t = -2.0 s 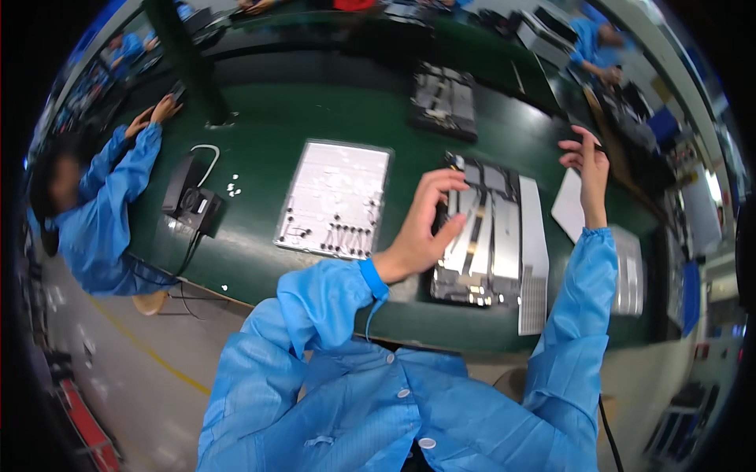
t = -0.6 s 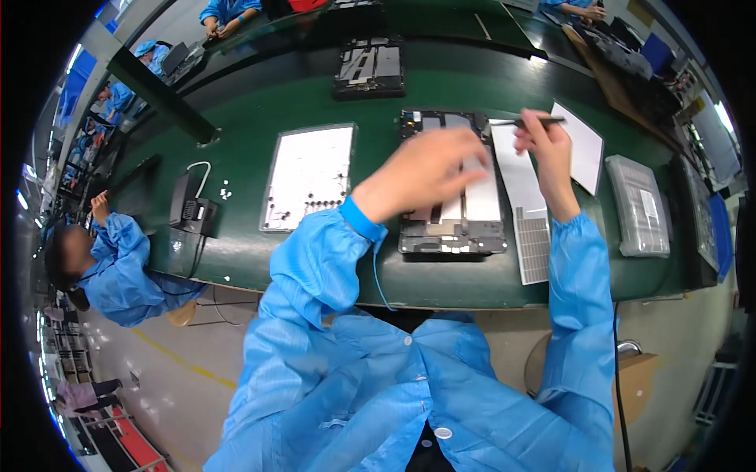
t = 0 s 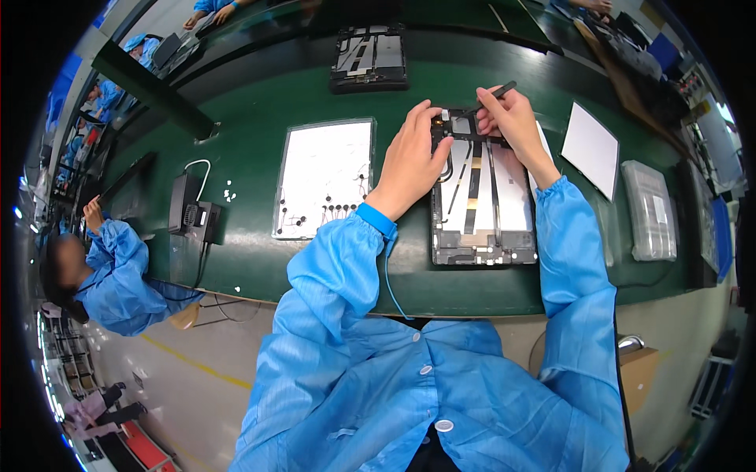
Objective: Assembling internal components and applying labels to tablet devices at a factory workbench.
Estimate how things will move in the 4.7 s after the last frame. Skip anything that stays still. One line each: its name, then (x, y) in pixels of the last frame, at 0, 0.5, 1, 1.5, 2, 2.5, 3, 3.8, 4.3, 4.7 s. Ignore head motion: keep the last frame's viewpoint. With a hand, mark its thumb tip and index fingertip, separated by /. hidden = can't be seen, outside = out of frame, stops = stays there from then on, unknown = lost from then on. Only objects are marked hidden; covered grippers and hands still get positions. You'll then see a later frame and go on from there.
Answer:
black tweezers: (493, 96) (482, 98) (583, 174) (567, 202) (587, 185) (524, 112) (519, 115) (466, 112) (328, 173) (324, 174)
open tablet chassis: (481, 189) (477, 189) (479, 187) (479, 187) (479, 187) (478, 191) (474, 192) (479, 172) stops
left hand: (449, 140)/(436, 112) (445, 138)/(442, 122) (501, 163)/(509, 153) (527, 197)/(538, 197) (529, 199)/(534, 198) (472, 129)/(483, 122) (481, 144)/(490, 131) (307, 163)/(311, 150) (278, 173)/(285, 169) (283, 178)/(289, 174)
right hand: (478, 88)/(479, 98) (472, 90)/(473, 98) (578, 164)/(569, 161) (564, 196)/(557, 195) (587, 174)/(577, 174) (525, 102)/(516, 109) (519, 102)/(512, 111) (463, 114)/(453, 104) (354, 181)/(334, 185) (346, 183)/(329, 183)

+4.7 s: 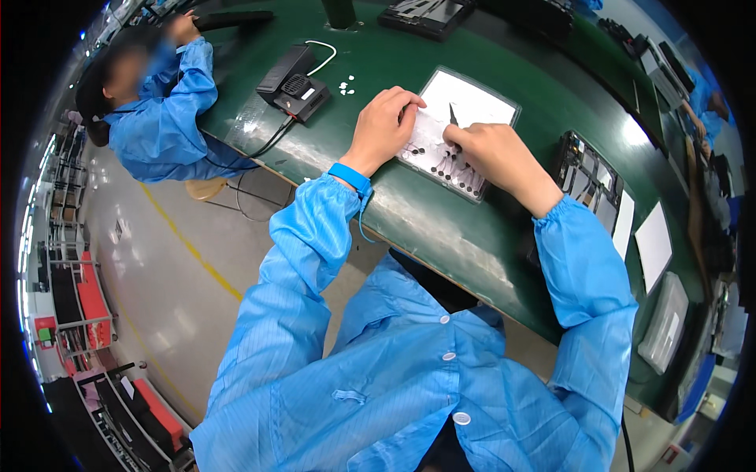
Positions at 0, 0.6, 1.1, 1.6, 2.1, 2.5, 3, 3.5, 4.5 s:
black tweezers: (456, 127) (458, 123) (462, 100) (479, 96) (486, 95) (496, 94) (558, 73) (554, 87) (653, 213)
small black wired component: hidden (453, 145) (449, 124) (453, 120) (453, 123) (459, 116) (494, 132) (538, 245) (641, 201)
left hand: (413, 107)/(419, 106) (412, 106)/(418, 105) (440, 113)/(441, 115) (446, 124)/(442, 115) (445, 124)/(442, 121) (444, 120)/(451, 105) (489, 133)/(489, 123) (523, 247)/(529, 238) (635, 203)/(643, 195)
right hand: (469, 147)/(457, 137) (461, 141)/(454, 130) (465, 129)/(458, 114) (459, 119)/(469, 100) (461, 117)/(474, 95) (470, 112)/(483, 89) (530, 78)/(549, 70) (541, 75)/(543, 67) (645, 206)/(645, 197)

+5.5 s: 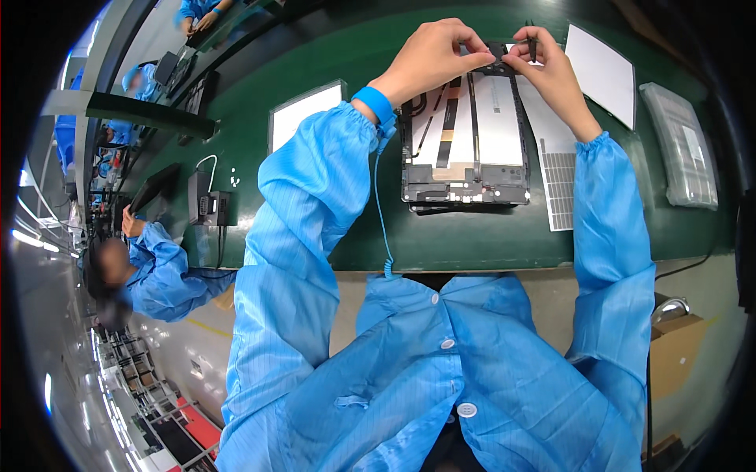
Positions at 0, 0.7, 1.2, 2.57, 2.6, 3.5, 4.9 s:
black tweezers: (532, 46) (531, 54) (523, 51) outside outside (585, 125) (591, 87)
open tablet chassis: hidden hidden hidden (462, 132) (460, 131) (451, 118) (469, 135)
left hand: (489, 62)/(479, 56) (489, 67)/(479, 62) (489, 72)/(479, 67) (438, 111)/(411, 82) (439, 111)/(417, 85) (540, 186)/(560, 168) (410, 91)/(413, 65)
right hand: (509, 56)/(513, 38) (505, 57)/(512, 40) (495, 68)/(505, 42) outside outside (576, 122)/(571, 125) (578, 80)/(570, 76)

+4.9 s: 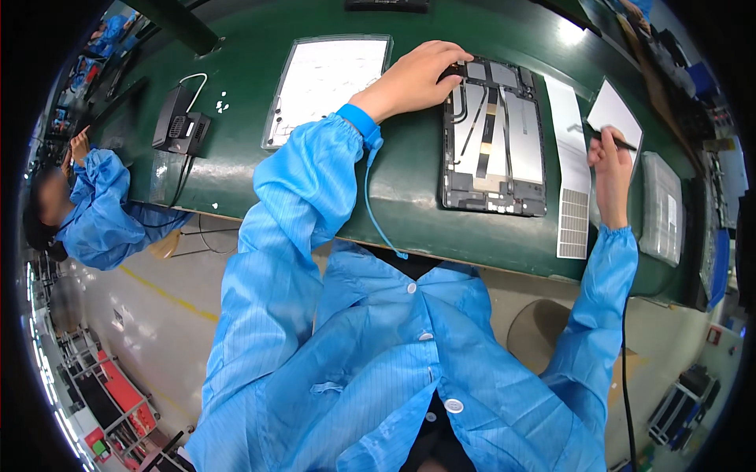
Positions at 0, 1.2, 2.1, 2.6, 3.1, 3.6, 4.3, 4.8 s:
black tweezers: (612, 139) (499, 48) (497, 55) (523, 45) (601, 173) (587, 177) (577, 91) (537, 69)
small gray adhesive label: hidden hidden hidden hidden (558, 182) (561, 187) (545, 90) (515, 77)
left hand: (456, 76)/(469, 55) (448, 89)/(452, 50) (448, 88)/(461, 68) (456, 89)/(470, 80) (548, 206)/(563, 199) (547, 203)/(563, 201) (547, 179)/(562, 169) (495, 89)/(502, 72)
right hand: (604, 130)/(596, 123) (490, 36)/(487, 47) (489, 46)/(489, 57) (515, 40)/(511, 43) (600, 168)/(593, 162) (583, 175)/(578, 170) (578, 85)/(565, 85) (533, 59)/(524, 68)

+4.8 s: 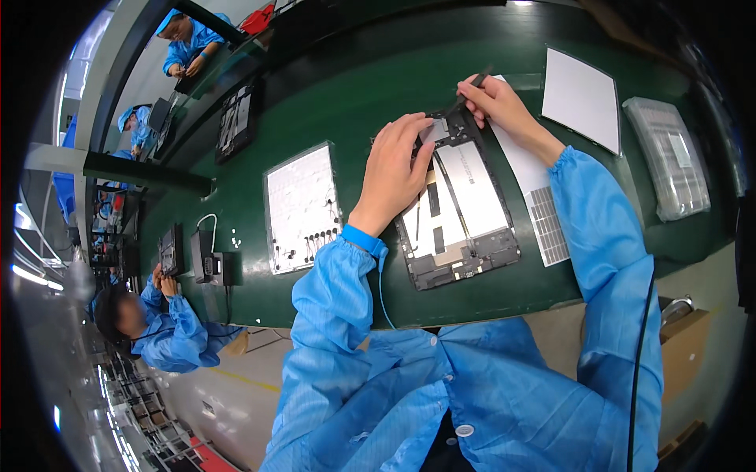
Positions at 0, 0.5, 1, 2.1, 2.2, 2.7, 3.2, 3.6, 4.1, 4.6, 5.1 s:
black tweezers: (470, 90) (463, 90) (463, 90) (331, 168) (328, 175) (323, 170) (326, 168) (331, 153) (489, 92) (496, 104) (490, 110)
small black wired component: hidden hidden hidden hidden (338, 193) (315, 196) (314, 202) (318, 189) (446, 103) (463, 126) (460, 133)
left hand: (431, 144)/(430, 122) (433, 147)/(433, 127) (433, 148)/(434, 130) (269, 192)/(273, 186) (274, 193)/(277, 187) (315, 201)/(310, 196) (314, 207)/(307, 205) (319, 193)/(310, 183) (443, 114)/(444, 95) (458, 136)/(452, 134) (456, 142)/(450, 138)
right hand: (459, 84)/(460, 95) (452, 85)/(455, 95) (453, 86)/(456, 96) (339, 179)/(330, 178) (339, 180)/(330, 183) (317, 194)/(313, 179) (314, 193)/(319, 174) (315, 175)/(323, 155) (452, 97)/(458, 88) (465, 118)/(479, 103) (462, 129)/(474, 107)

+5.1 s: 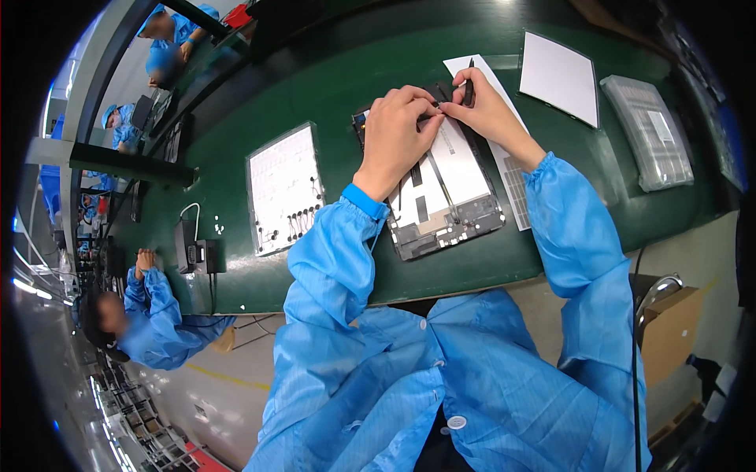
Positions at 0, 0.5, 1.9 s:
black tweezers: (469, 86) (493, 108) hidden
open tablet chassis: (433, 177) (437, 168) (307, 78)
left hand: (436, 115)/(430, 113) (418, 110)/(399, 88) (439, 175)/(427, 150)
right hand: (442, 105)/(453, 84) (471, 120)/(486, 104) (269, 15)/(249, 10)

